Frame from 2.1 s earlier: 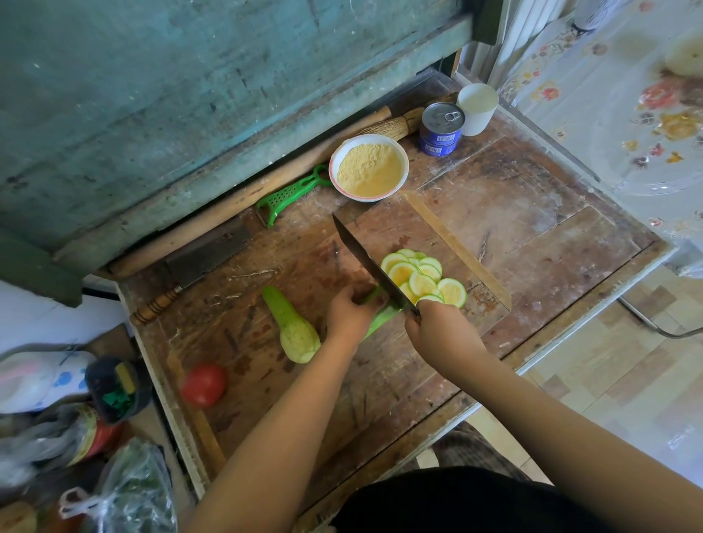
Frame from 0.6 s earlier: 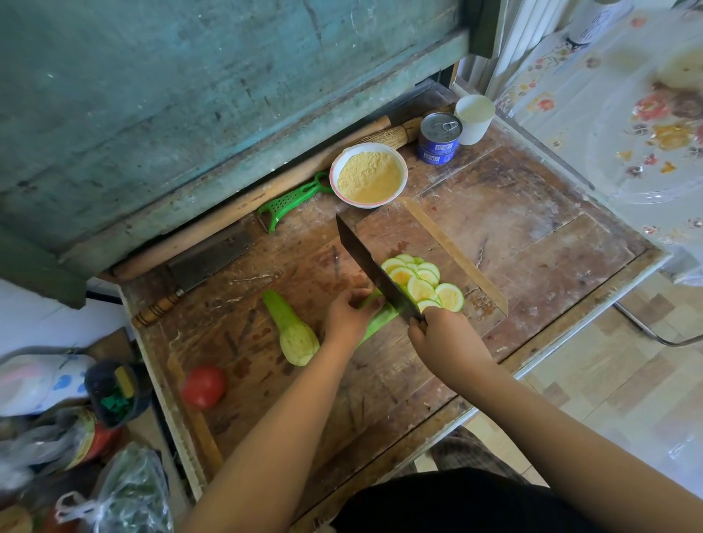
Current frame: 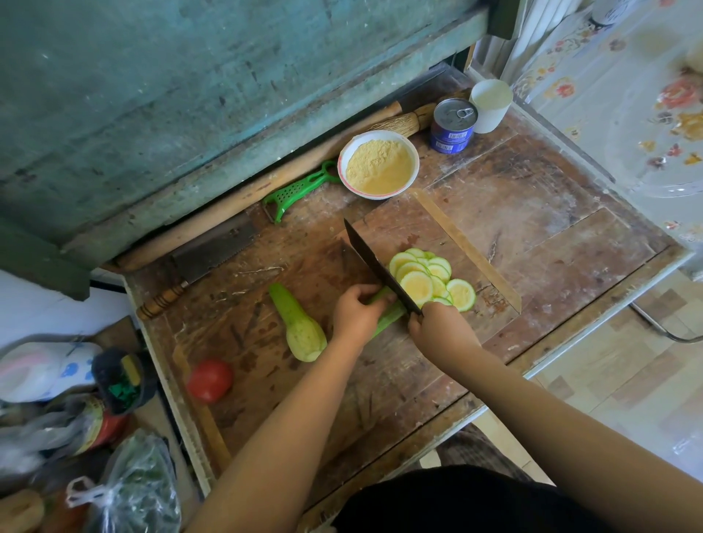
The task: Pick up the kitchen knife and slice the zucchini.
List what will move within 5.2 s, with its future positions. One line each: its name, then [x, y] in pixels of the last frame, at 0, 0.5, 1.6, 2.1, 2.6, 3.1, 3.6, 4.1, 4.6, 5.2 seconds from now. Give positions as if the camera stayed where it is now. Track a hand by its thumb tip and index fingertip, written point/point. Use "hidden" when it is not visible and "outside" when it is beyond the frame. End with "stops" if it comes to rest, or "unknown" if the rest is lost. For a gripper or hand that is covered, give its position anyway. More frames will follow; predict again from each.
right hand: [414, 312]/[428, 331] [421, 306]/[438, 328] [416, 310]/[429, 332] [406, 318]/[416, 336] [417, 310]/[426, 325] [416, 319]/[431, 341] [418, 329]/[434, 353] [416, 325]/[430, 348] [407, 318]/[422, 344] [406, 316]/[419, 338]

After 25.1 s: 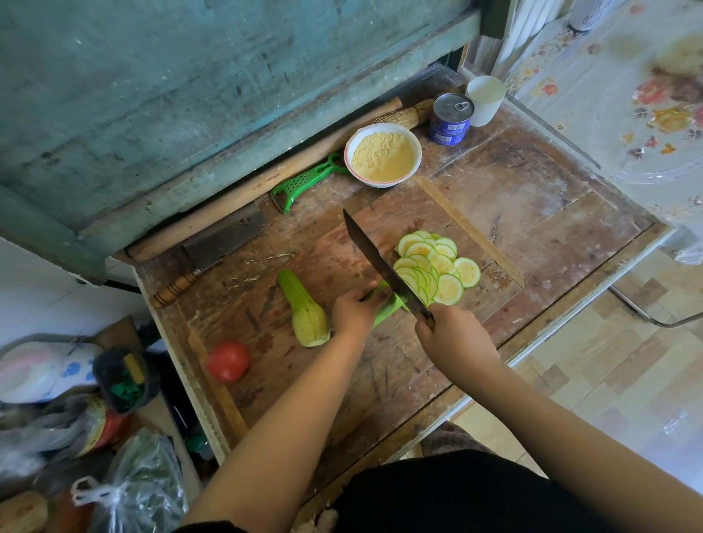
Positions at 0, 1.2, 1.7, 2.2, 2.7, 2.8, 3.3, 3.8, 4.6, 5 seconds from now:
right hand: [420, 311]/[432, 335] [416, 308]/[426, 328] [419, 308]/[430, 332] [414, 306]/[426, 328] [405, 305]/[417, 325] [408, 305]/[418, 324] [415, 307]/[424, 331] [414, 304]/[424, 326] [404, 301]/[416, 325] [405, 302]/[417, 325]

